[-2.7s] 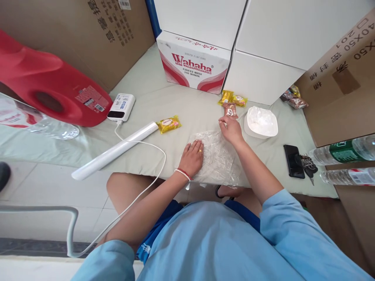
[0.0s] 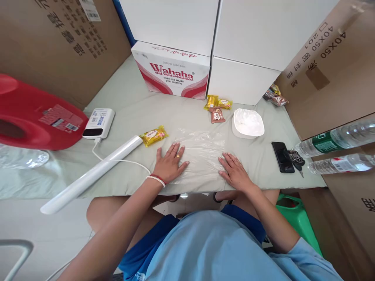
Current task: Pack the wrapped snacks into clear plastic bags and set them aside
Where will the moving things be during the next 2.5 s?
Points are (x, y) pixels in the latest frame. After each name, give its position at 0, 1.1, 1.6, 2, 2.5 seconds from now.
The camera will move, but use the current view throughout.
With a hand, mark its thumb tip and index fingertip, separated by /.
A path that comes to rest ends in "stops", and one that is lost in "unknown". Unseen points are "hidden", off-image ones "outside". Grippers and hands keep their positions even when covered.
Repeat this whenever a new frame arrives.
clear plastic bag: (203, 156) (191, 161) (187, 163) stops
brown snack packet: (217, 116) (217, 116) (193, 161) stops
right hand: (220, 172)/(218, 159) (205, 145)/(206, 150) (194, 162)/(183, 156) (191, 167)/(185, 151) (161, 140)/(149, 133)

